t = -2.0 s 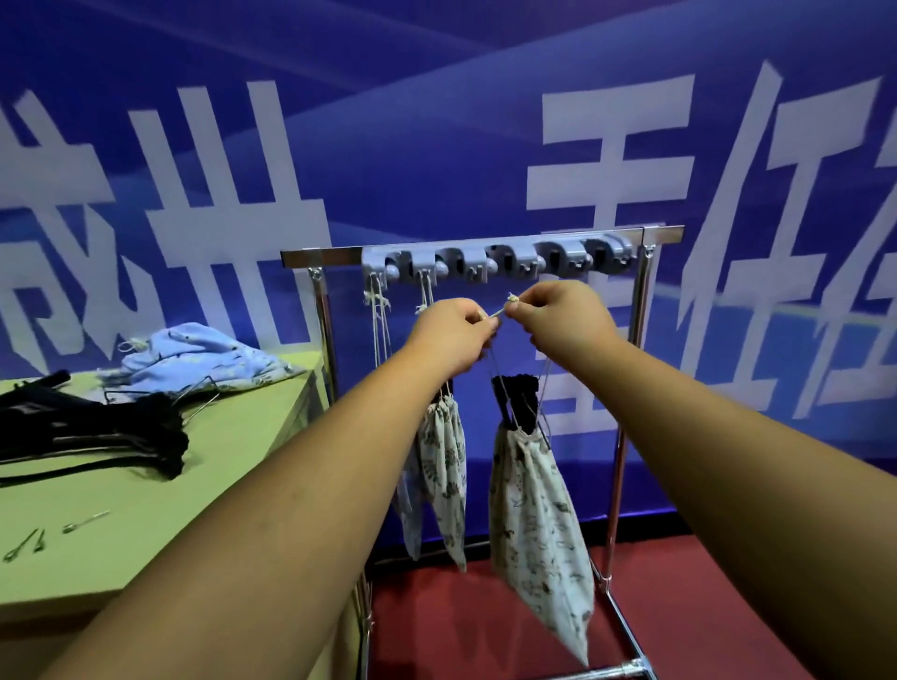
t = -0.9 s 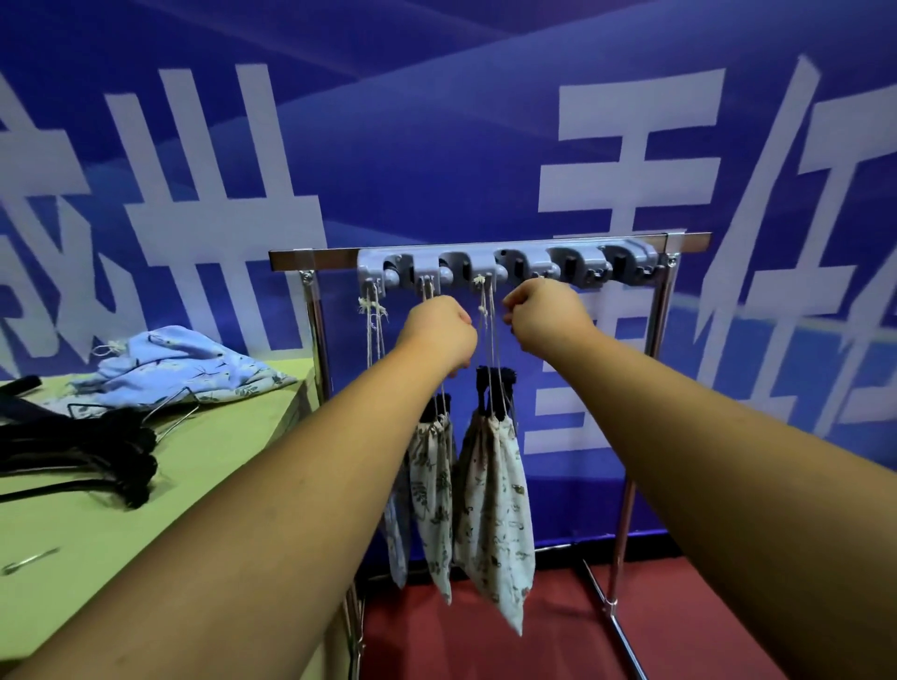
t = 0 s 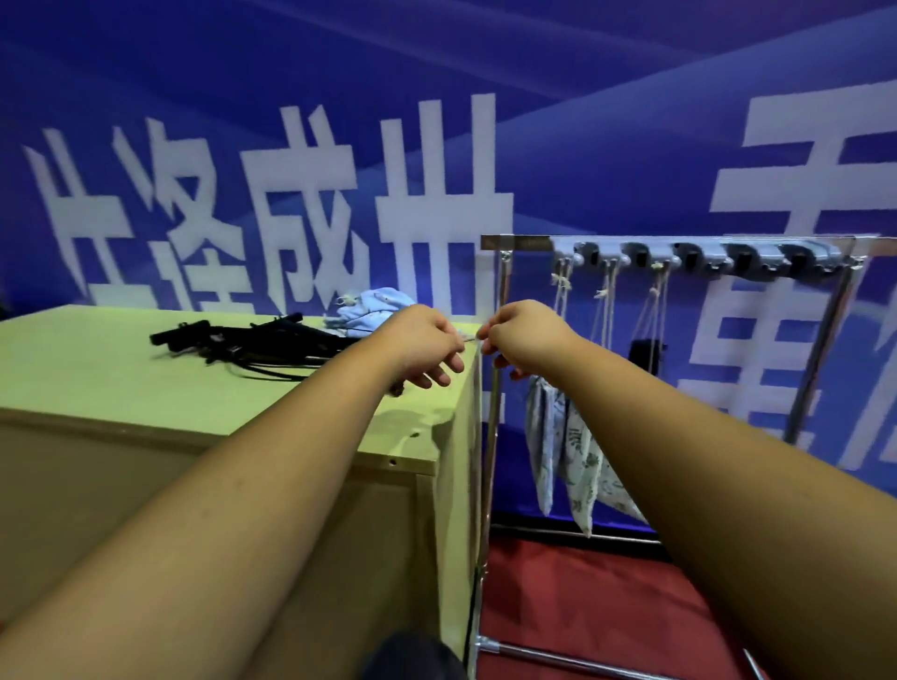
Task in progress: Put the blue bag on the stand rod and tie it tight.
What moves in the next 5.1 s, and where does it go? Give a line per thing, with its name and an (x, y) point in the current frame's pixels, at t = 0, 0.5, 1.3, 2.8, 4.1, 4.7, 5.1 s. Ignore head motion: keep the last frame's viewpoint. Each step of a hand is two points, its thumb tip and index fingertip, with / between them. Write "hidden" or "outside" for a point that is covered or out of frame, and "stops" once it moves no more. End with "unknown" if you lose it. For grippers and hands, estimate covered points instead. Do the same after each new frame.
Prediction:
blue floral drawstring bag: (371, 310) (371, 310) (406, 314) (389, 237) (488, 398) (485, 456) (542, 477)
left hand: (457, 340)/(459, 352) (338, 357)/(347, 365) (410, 314)/(394, 325) (339, 154)/(337, 150) (474, 307)/(468, 318) (510, 382)/(464, 379) (493, 443)/(460, 434)
right hand: (496, 330)/(481, 340) (405, 346)/(397, 361) (435, 354)/(433, 356) (353, 306)/(389, 282) (547, 400)/(562, 399) (550, 410)/(565, 427) (608, 413)/(612, 434)

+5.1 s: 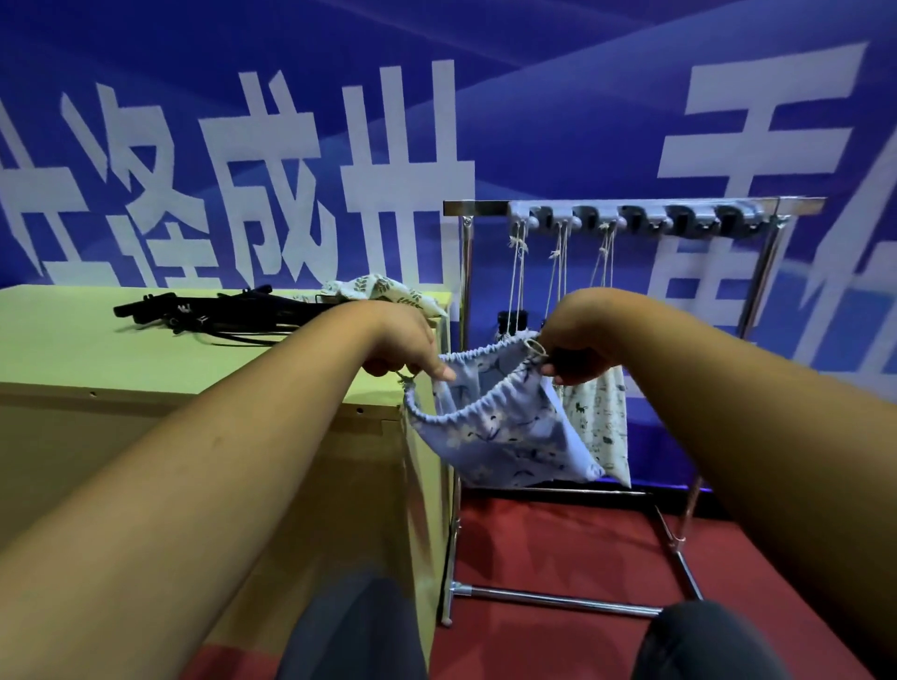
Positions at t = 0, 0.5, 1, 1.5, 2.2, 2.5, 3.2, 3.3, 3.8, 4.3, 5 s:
blue floral drawstring bag: (502, 423) (488, 440) (451, 468) (325, 506) (255, 466) (272, 460) (385, 478) (404, 479) (514, 504) (537, 586) (503, 636)
left hand: (449, 382)/(420, 378) (429, 360)/(426, 373) (396, 392)/(383, 404) (281, 413)/(262, 431) (282, 405)/(258, 399) (289, 410)/(269, 407) (396, 386)/(378, 388) (413, 378)/(397, 386) (457, 441)/(458, 440) (502, 542)/(484, 548) (504, 567)/(485, 556)
right hand: (552, 354)/(555, 371) (565, 387)/(566, 383) (518, 388)/(537, 392) (403, 416)/(430, 411) (329, 374)/(327, 355) (309, 368)/(327, 373) (420, 370)/(424, 389) (439, 388)/(453, 406) (540, 452)/(510, 442) (545, 551)/(522, 541) (539, 557)/(518, 561)

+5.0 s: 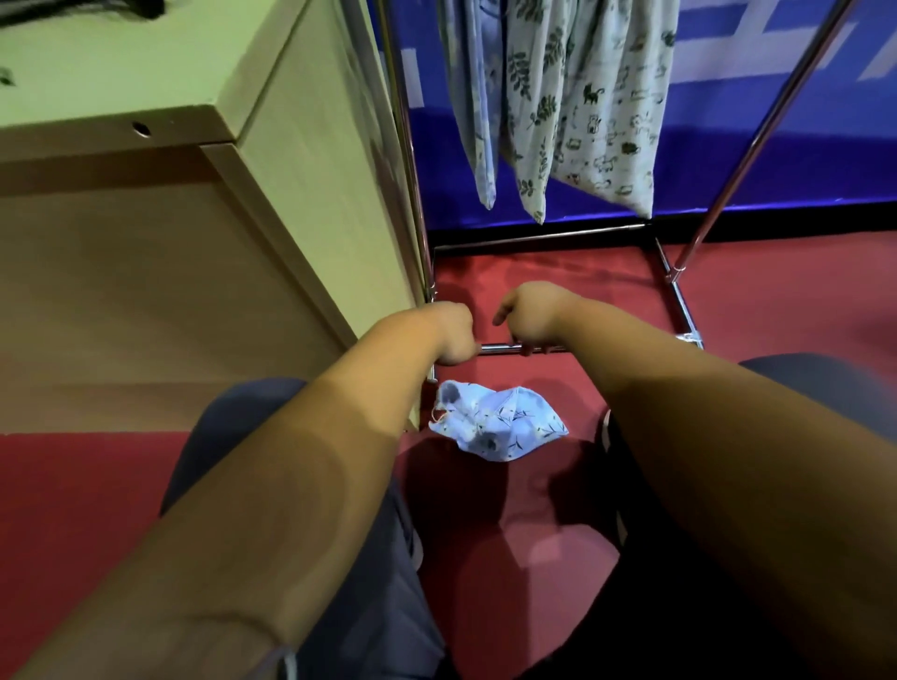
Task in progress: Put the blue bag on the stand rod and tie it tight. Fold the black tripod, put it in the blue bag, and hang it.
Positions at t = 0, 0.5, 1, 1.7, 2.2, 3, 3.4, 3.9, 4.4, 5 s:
black tripod-like hand pump: outside outside outside outside outside outside outside outside (544, 87) (483, 261)
left hand: (480, 342)/(457, 330) (451, 198)/(443, 227) outside outside outside outside outside (537, 21)/outside outside (509, 89)/(502, 129)
right hand: (525, 324)/(498, 331) (500, 148)/(465, 168) outside outside outside outside unknown

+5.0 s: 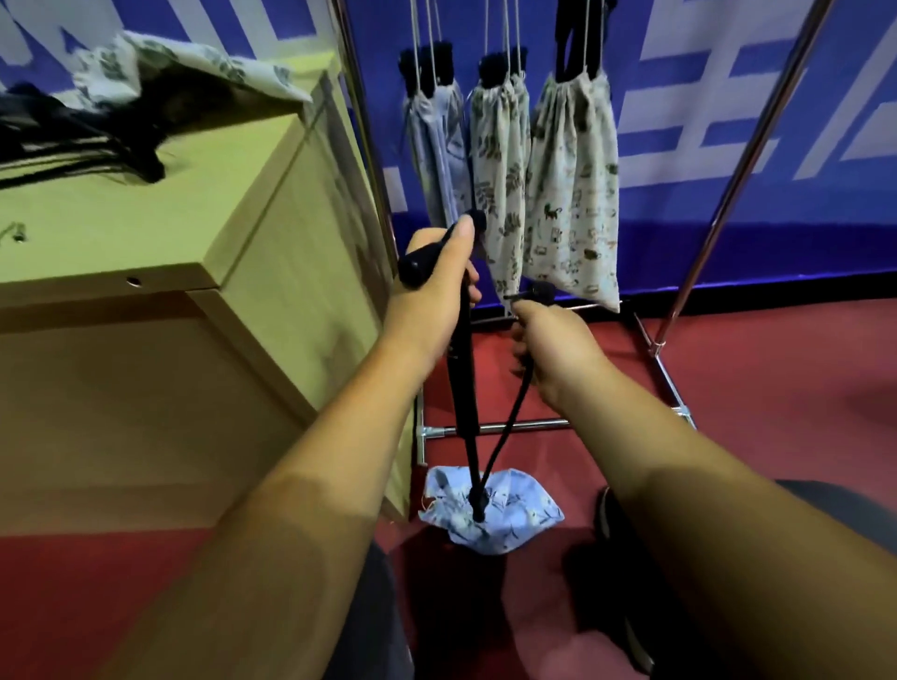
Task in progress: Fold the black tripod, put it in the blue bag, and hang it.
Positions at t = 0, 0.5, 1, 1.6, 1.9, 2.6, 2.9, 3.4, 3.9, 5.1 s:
black tripod-like hand pump: (461, 358) (479, 384) (490, 389) (489, 404) (484, 416) (472, 423) (484, 422) (495, 412) (510, 411) (552, 513)
left hand: (469, 225)/(466, 253) (496, 253)/(497, 276) (527, 288)/(521, 309) (551, 300)/(527, 326) (550, 322)/(524, 348) (546, 356)/(535, 359) (559, 355)/(532, 362) (536, 314)/(529, 331) (493, 285)/(503, 304) (481, 474)/(467, 483)
right hand: (511, 305)/(512, 312) (528, 242)/(534, 276) (552, 239)/(540, 279) (574, 224)/(560, 252) (583, 224)/(578, 256) (567, 227)/(560, 261) (543, 236)/(541, 259) (550, 269)/(541, 278) (471, 387)/(485, 358) (517, 488)/(527, 494)

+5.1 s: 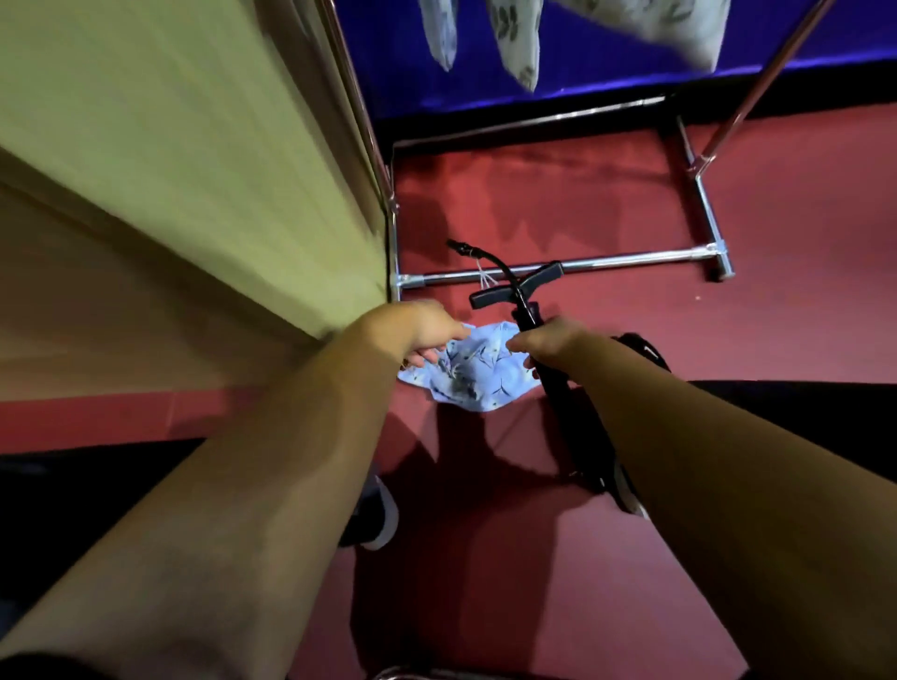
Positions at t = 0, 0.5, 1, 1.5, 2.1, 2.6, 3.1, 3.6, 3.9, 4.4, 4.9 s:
blue floral drawstring bag: (474, 366) (468, 350) (482, 351) (505, 323) (447, 522) (434, 233) (464, 229) (420, 190) (421, 183) (451, 181) (465, 210)
black tripod-like hand pump: (556, 379) (549, 395) (550, 357) (631, 293) (570, 291) (551, 227) (596, 210) (647, 243) (696, 276) (704, 262) (693, 276)
left hand: (468, 332)/(451, 343) (440, 366)/(457, 350) (479, 297)/(478, 294) (492, 91)/(474, 112) (442, 131)/(419, 145) (393, 249)/(385, 272) (403, 133)/(405, 161) (386, 91)/(387, 132) (374, 79)/(387, 85) (398, 84)/(416, 83) (410, 84)/(415, 65)
right hand: (513, 348)/(524, 353) (516, 361)/(522, 366) (506, 300)/(513, 295) (550, 174)/(563, 182) (482, 174)/(492, 174) (513, 89)/(527, 86) (566, 83)/(577, 60) (566, 135)/(574, 117) (604, 209)/(590, 194) (618, 184)/(616, 167) (614, 207)/(597, 194)

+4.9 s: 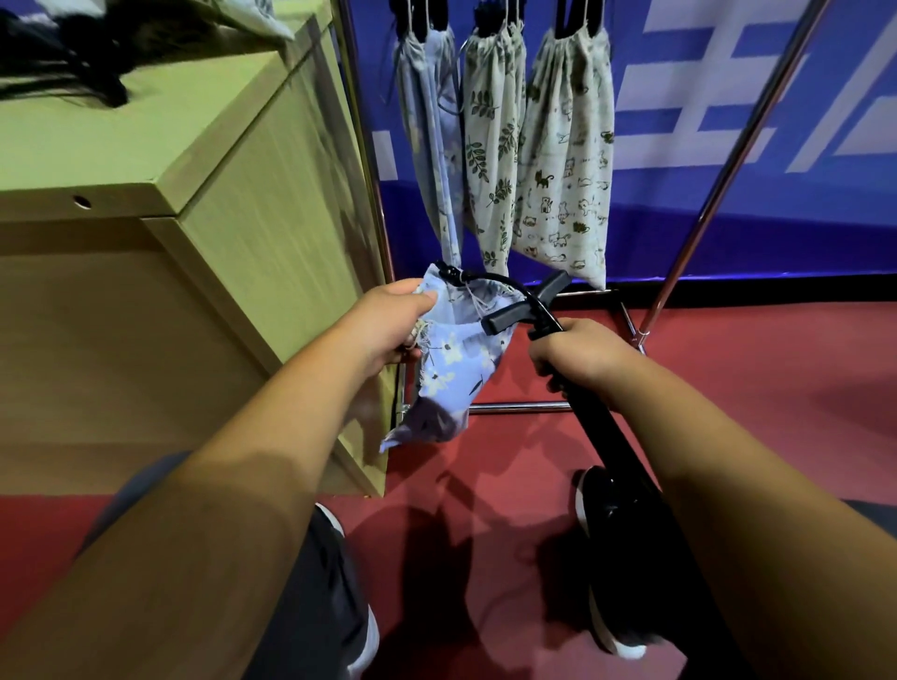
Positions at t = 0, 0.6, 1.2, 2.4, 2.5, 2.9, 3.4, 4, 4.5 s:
blue floral drawstring bag: (453, 358) (449, 367) (463, 381) (421, 396) (420, 396) (429, 389) (425, 399) (446, 437) (451, 401)
black tripod-like hand pump: (589, 404) (575, 424) (569, 425) (477, 364) (475, 360) (483, 353) (473, 340) (469, 347) (477, 334)
left hand: (431, 293)/(435, 283) (465, 314)/(478, 313) (476, 342)/(495, 333) (456, 309)/(461, 322) (455, 314)/(458, 326) (476, 312)/(489, 322) (473, 359)/(485, 319) (471, 357)/(479, 333) (467, 352)/(469, 320)
right hand: (541, 362)/(531, 354) (514, 417)/(520, 422) (503, 367)/(520, 396) (468, 356)/(469, 367) (467, 350)/(474, 358) (478, 346)/(476, 351) (477, 356)/(477, 369) (513, 358)/(504, 364) (516, 311)/(525, 338)

